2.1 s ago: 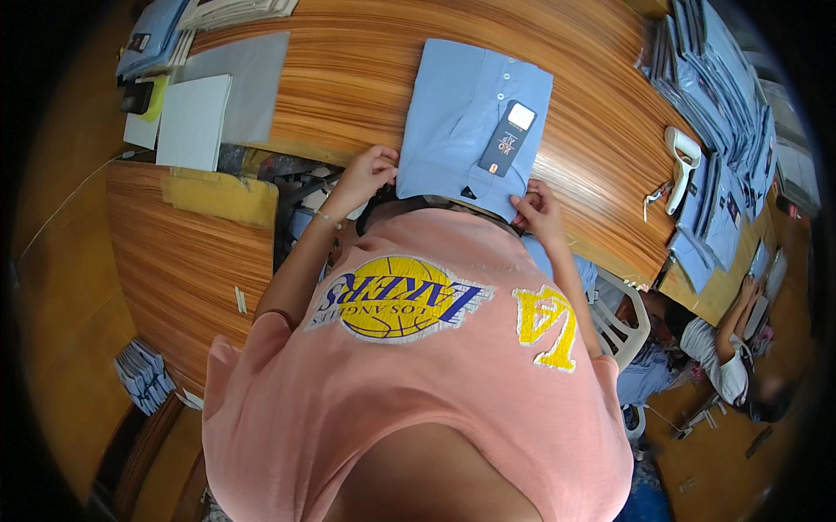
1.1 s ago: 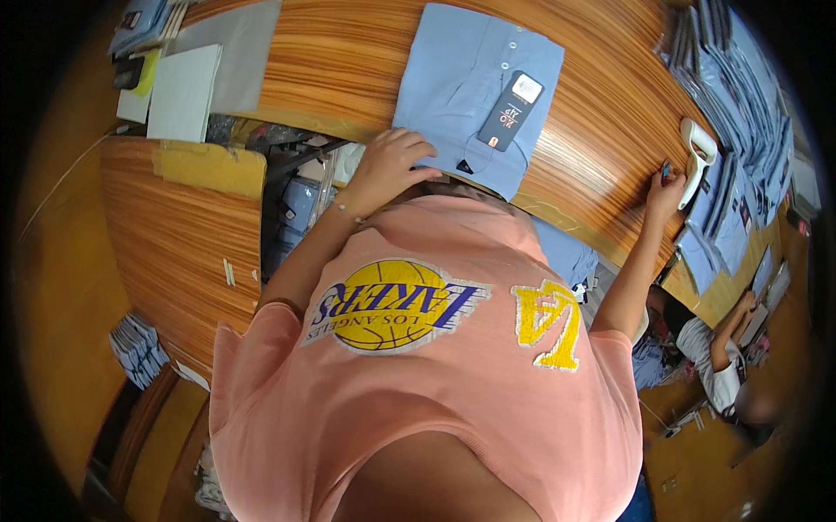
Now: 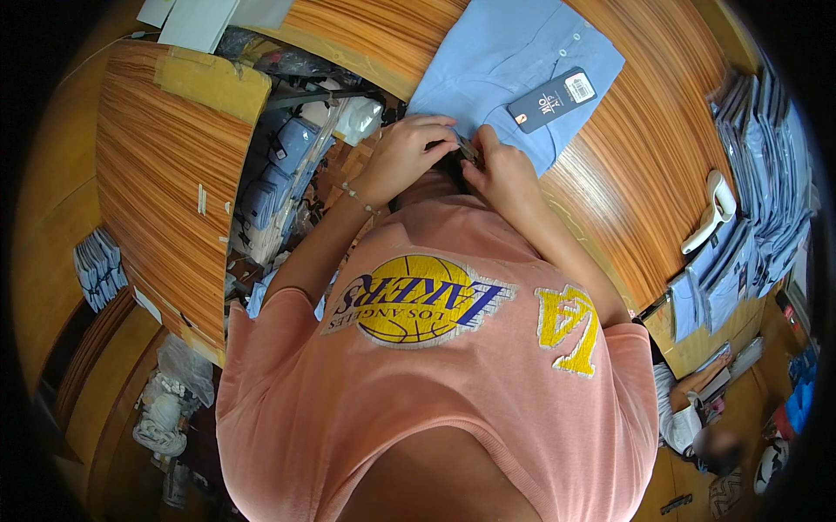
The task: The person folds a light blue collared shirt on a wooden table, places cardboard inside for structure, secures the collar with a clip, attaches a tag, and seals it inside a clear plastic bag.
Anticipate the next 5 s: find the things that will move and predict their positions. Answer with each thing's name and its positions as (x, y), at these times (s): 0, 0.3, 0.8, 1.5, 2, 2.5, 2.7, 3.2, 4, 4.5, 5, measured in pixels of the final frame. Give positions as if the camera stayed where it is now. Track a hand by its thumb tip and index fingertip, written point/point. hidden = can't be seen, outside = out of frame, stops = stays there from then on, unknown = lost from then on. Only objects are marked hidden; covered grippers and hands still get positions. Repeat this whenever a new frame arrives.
folded light blue shirt: (515, 78) (519, 74) (528, 68) stops
small thread snips: (470, 154) (477, 154) (660, 188) (665, 195) stops
clear plastic bag: (265, 12) (265, 12) (265, 12) outside hidden hidden outside outside outside outside outside
left hand: (452, 144)/(451, 139) (443, 152)/(440, 146) (301, 31)/(290, 13) outside outside unknown
right hand: (466, 164)/(481, 148) (475, 167)/(490, 151) (650, 174)/(668, 171) (306, 0)/outside outside outside (606, 5)/(594, 6) (639, 29)/(631, 21) (618, 39)/(615, 48) (622, 41)/(620, 50) (668, 11)/(658, 13)

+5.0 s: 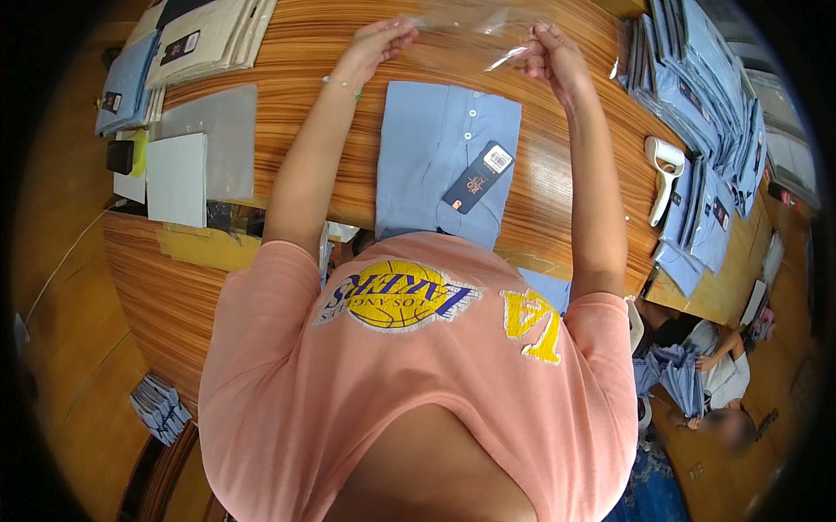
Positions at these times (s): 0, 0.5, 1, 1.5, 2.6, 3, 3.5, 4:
clear plastic bag: (473, 35) (465, 62) (464, 39) (456, 32) (450, 77) (448, 72) stops
navy hang tag: (477, 177) (477, 177) (477, 177) (477, 177) (468, 165) (466, 186) (479, 178) (469, 163)
left hand: (406, 22)/(407, 24) (392, 64)/(401, 61) (405, 84)/(403, 80) (396, 96)/(392, 94) (462, 183)/(459, 173) (450, 136)/(449, 114) (443, 151)/(451, 142) (390, 163)/(404, 136)
right hand: (533, 29)/(526, 38) (534, 85)/(523, 95) (511, 99)/(513, 101) (509, 104)/(511, 103) (488, 180)/(492, 166) (476, 206)/(485, 192) (489, 195)/(494, 182) (513, 155)/(502, 119)

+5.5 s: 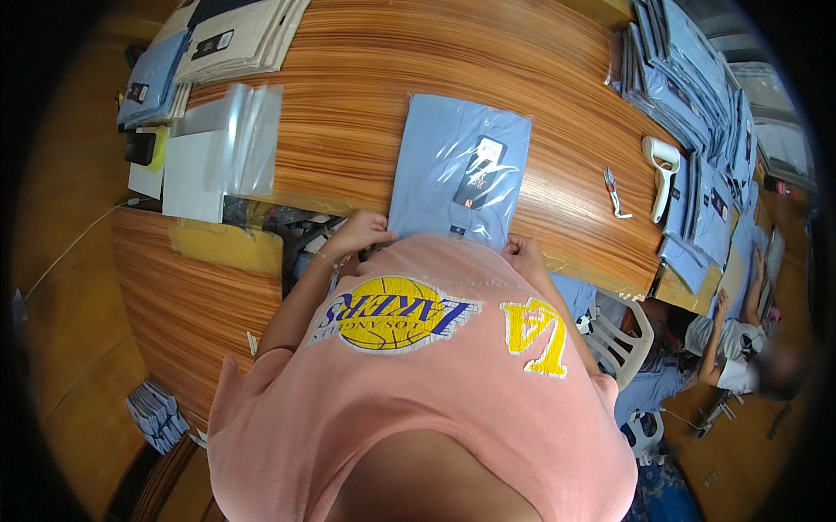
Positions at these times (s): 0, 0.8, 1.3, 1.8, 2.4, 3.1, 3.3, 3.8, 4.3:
folded light blue shirt: (460, 170) (486, 102) (427, 262) stops
clear plastic bag: (460, 172) (483, 109) (405, 286) stops
navy hang tag: (479, 172) (459, 83) hidden hidden hidden hidden hidden hidden hidden
left hand: (397, 234)/(388, 236) (438, 147)/(426, 107) (409, 195)/(438, 196) (303, 307)/(283, 286) stops
right hand: (494, 251)/(495, 247) (479, 192)/(488, 146) (532, 190)/(537, 171) (569, 215)/(581, 196) (572, 211)/(585, 195) stops

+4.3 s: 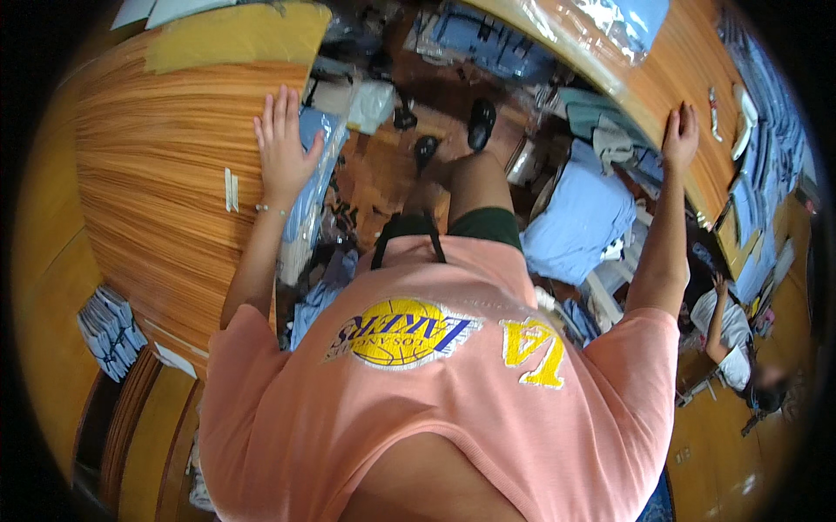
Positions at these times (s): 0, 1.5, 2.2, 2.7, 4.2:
folded light blue shirt: (630, 22) outside outside outside outside
clear plastic bag: (601, 33) outside hidden hidden outside
left hand: (320, 128)/(294, 89) (495, 94)/(505, 62) (571, 38)/(576, 18) (578, 29)/(577, 8) (485, 1)/outside
right hand: (675, 110)/(685, 104) (592, 19)/(593, 9) outside outside (473, 23)/(474, 16)

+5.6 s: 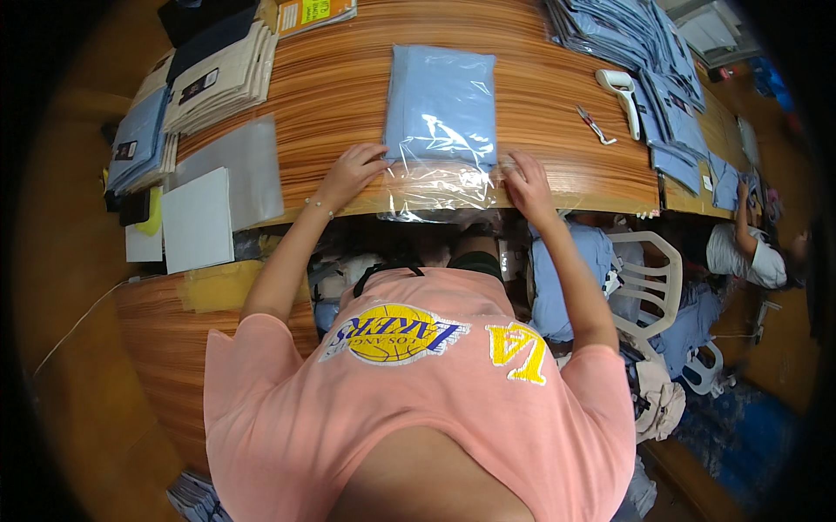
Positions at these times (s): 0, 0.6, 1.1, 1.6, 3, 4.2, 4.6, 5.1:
folded light blue shirt: (441, 104) (437, 106) (437, 107) (438, 102) (435, 104) (455, 105) (456, 110) (458, 115)
clear plastic bag: (441, 128) (436, 128) (437, 126) (438, 105) (435, 106) (456, 103) (455, 112) (458, 115)
navy hang tag: hidden hidden hidden hidden hidden (441, 103) (444, 132) (431, 128)
left hand: (378, 170)/(385, 161) (383, 180)/(389, 164) (388, 178)/(388, 170) (382, 122)/(382, 132) (386, 128)/(387, 106) (434, 50)/(421, 38) (446, 72)/(438, 59) (438, 70)/(426, 59)
right hand: (513, 183)/(511, 172) (495, 179)/(491, 172) (489, 180)/(490, 169) (498, 124)/(491, 134) (487, 123)/(491, 112) (476, 50)/(485, 39) (449, 73)/(461, 58) (442, 70)/(453, 58)

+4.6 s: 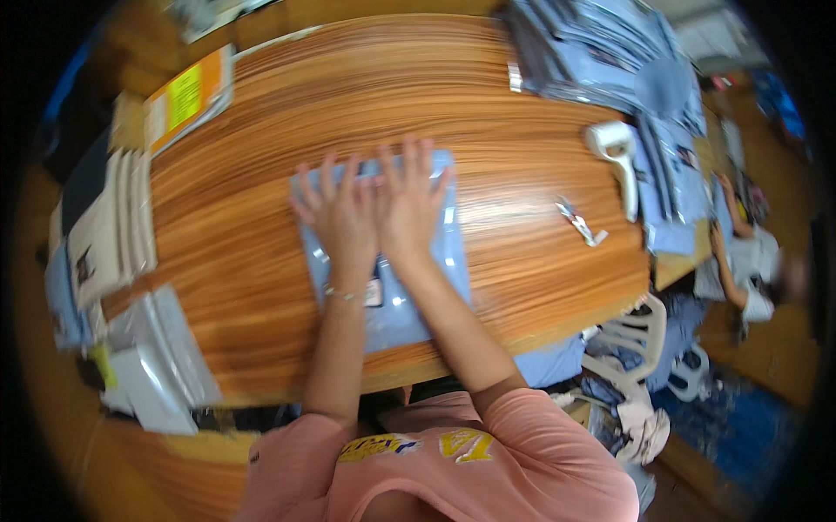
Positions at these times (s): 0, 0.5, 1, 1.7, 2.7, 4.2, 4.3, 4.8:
navy hang tag: (375, 281) (358, 272) (361, 270) (355, 266) (351, 260) (351, 245) stops
right hand: (370, 182)/(385, 148) (359, 178)/(374, 149) (359, 179)/(374, 150) (365, 175)/(380, 139) (357, 183)/(367, 154) (559, 243)/(583, 224) stops

